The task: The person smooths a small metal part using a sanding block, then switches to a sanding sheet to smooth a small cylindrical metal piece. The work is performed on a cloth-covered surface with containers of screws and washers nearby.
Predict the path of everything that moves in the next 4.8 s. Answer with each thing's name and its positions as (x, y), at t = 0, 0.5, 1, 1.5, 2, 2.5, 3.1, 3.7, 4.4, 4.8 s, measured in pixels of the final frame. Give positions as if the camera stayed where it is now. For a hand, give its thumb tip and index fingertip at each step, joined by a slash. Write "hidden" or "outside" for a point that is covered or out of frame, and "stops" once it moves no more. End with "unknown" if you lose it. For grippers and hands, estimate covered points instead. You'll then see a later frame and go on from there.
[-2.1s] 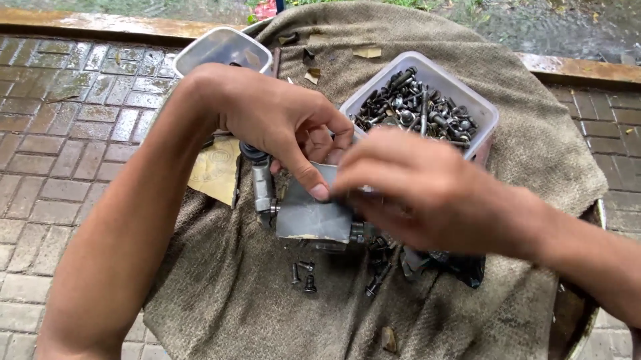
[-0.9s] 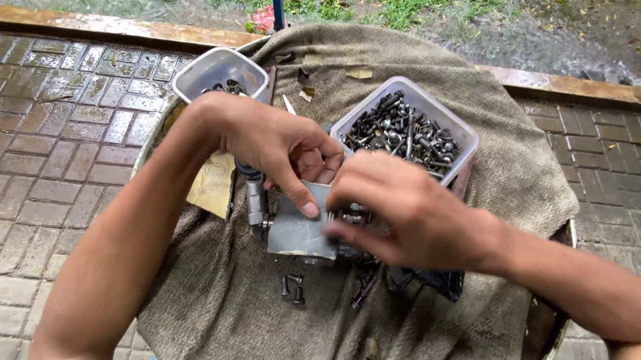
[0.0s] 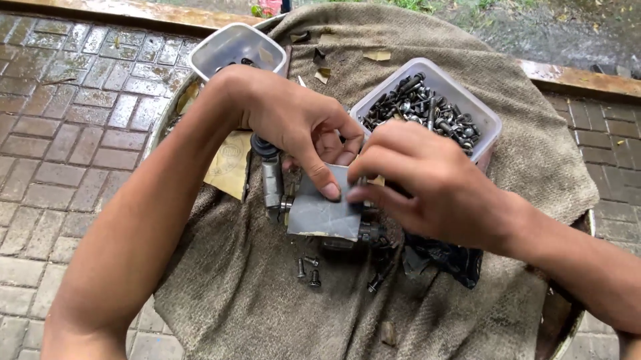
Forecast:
gray sandpaper sheet with tan back: (324, 208) (323, 217) (338, 210) (337, 197) (344, 193) (332, 211) (327, 215) (322, 224) (325, 224) (330, 227)
right hand: (345, 195)/(355, 181) (353, 219)/(346, 212) (352, 195)/(363, 178) (356, 192)/(378, 184) (352, 199)/(372, 192) (361, 195)/(351, 182) (358, 198)/(345, 183) (352, 187)/(354, 174) (352, 185)/(359, 171) (354, 187)/(351, 173)

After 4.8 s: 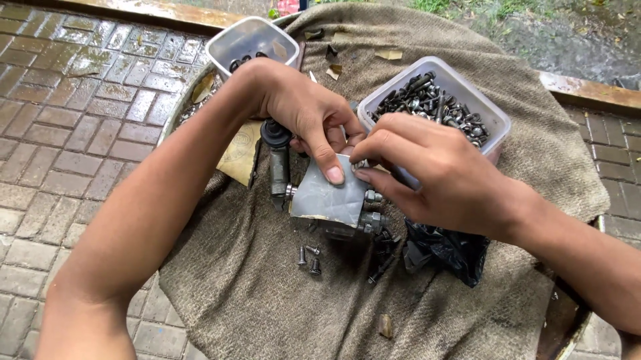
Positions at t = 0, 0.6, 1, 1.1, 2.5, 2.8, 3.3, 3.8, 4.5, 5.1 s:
gray sandpaper sheet with tan back: (330, 193) (338, 256) (345, 272) (345, 272) (345, 272) (367, 213) (335, 194) (324, 193) (314, 197) (319, 195)
round-headed steel bolt: (363, 165) hidden hidden hidden hidden hidden (374, 183) (366, 195) (366, 182) (361, 166)
left hand: (341, 182)/(343, 166) (335, 183)/(343, 168) outside outside (433, 113)/(375, 89) (372, 156)/(366, 155) (334, 189)/(322, 158) (327, 191)/(325, 160) (330, 192)/(322, 167) (329, 192)/(327, 170)
right hand: (358, 172)/(356, 159) (358, 179)/(357, 167) (368, 188)/(369, 175) (372, 191)/(373, 179) (356, 235)/(351, 221) (379, 217)/(374, 211) (363, 198)/(355, 180) (366, 204)/(355, 187) (356, 194)/(348, 177) (351, 178)/(353, 158)

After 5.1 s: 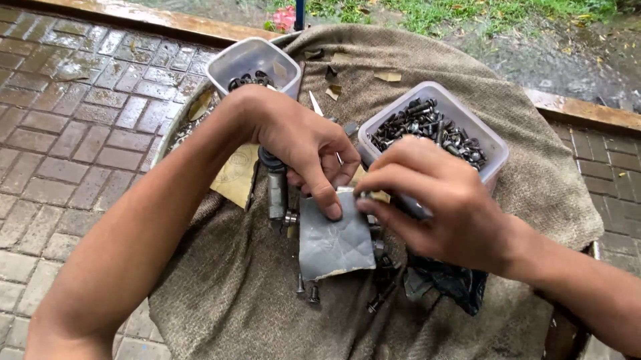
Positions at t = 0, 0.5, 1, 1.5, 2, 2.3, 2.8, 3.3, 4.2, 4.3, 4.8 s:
gray sandpaper sheet with tan back: (335, 237) (331, 233) (331, 218) (336, 221) (334, 225) (329, 226) (325, 225) (328, 225) (325, 225) (331, 226) (331, 226)
round-headed steel bolt: (369, 195) (366, 217) (363, 241) (369, 227) (375, 212) (378, 205) hidden hidden hidden hidden hidden
left hand: (334, 218)/(331, 194) (339, 209)/(333, 189) (345, 204)/(334, 178) (340, 205)/(330, 179) (338, 210)/(323, 180) (336, 212)/(323, 186) (337, 212)/(318, 184) stops
right hand: (359, 207)/(360, 186) (358, 243)/(351, 225) (355, 250)/(352, 237) (354, 221)/(360, 205) (362, 200)/(367, 188) (354, 216)/(362, 197) (357, 246)/(348, 229) (364, 248)/(343, 227) (373, 252)/(345, 238) (373, 204)/(355, 194) (358, 238)/(353, 229)

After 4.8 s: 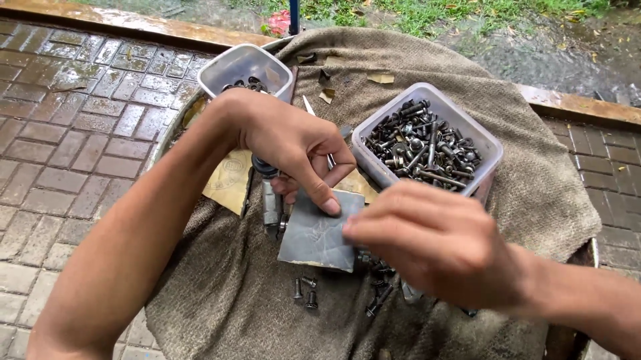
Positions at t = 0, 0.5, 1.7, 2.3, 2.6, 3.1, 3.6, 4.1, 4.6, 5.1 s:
gray sandpaper sheet with tan back: (319, 232) (319, 232) (317, 232) (322, 233) (322, 233) (322, 232) (323, 232) (329, 233) (341, 236) (341, 236)
round-headed steel bolt: hidden hidden hidden hidden hidden hidden hidden (418, 185) (435, 147) (432, 145)
left hand: (331, 216)/(311, 186) (332, 217)/(310, 186) (332, 214)/(312, 186) (333, 216)/(312, 189) (333, 216)/(311, 189) (333, 218)/(311, 187) (333, 217)/(309, 187) (341, 217)/(316, 183) (422, 188)/(411, 122) (452, 166)/(449, 135)
right hand: (352, 242)/(347, 233) (369, 226)/(349, 223) (358, 252)/(350, 235) (359, 217)/(352, 217) (357, 215)/(358, 205) (353, 206)/(372, 197) (383, 199)/(393, 220) (412, 153)/(409, 195) (432, 112)/(427, 165) (462, 86)/(417, 140)

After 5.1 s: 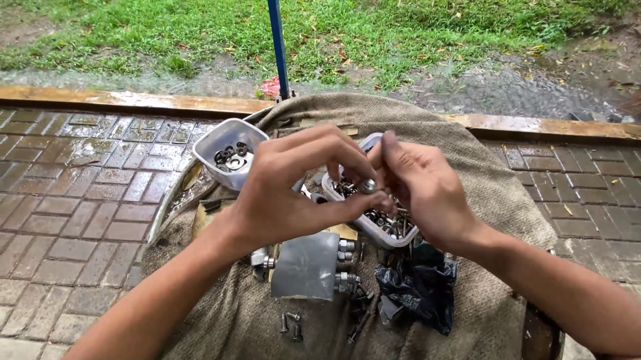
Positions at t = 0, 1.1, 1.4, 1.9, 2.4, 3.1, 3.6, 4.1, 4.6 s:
gray sandpaper sheet with tan back: (306, 266) (402, 149) (403, 151) (436, 167) (398, 226) (401, 245) (399, 253) stops
round-headed steel bolt: (369, 185) (360, 151) (373, 164) (380, 170) hidden hidden hidden hidden hidden
left hand: (379, 199)/(369, 177) (360, 163)/(353, 147) (365, 177)/(370, 159) (378, 185)/(377, 164) (377, 190)/(379, 181) (383, 199)/(385, 191) (383, 200)/(389, 195) (378, 197)/(387, 193) (374, 194)/(391, 191)
right hand: (387, 139)/(365, 181) (393, 161)/(402, 136) (391, 155)/(396, 141) (402, 174)/(421, 153) (398, 233)/(385, 204) (376, 247)/(387, 221) (391, 276)/(383, 241) (380, 269)/(379, 241) (375, 270)/(377, 244)

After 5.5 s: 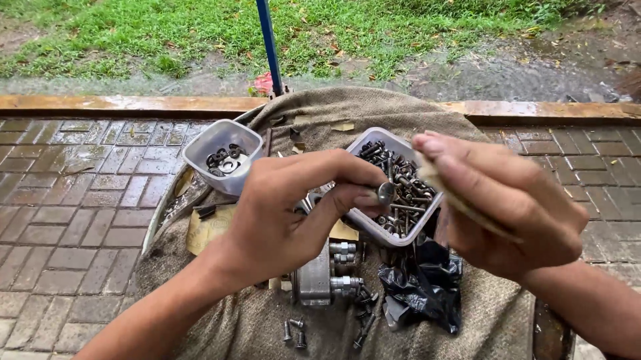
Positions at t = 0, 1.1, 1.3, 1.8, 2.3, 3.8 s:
gray sandpaper sheet with tan back: (456, 198) (403, 210) (407, 205) (406, 204) (410, 195) (408, 214)
round-headed steel bolt: (386, 193) hidden hidden hidden (380, 181) hidden
left hand: (366, 187)/(380, 183) (374, 194)/(379, 190) (373, 195)/(376, 188) (371, 189)/(380, 189) (371, 188)/(386, 194) (373, 193)/(384, 185)
right hand: (446, 180)/(444, 175) (382, 215)/(394, 200) (386, 208)/(395, 198) (390, 206)/(394, 201) (391, 203)/(393, 192) (384, 230)/(393, 210)

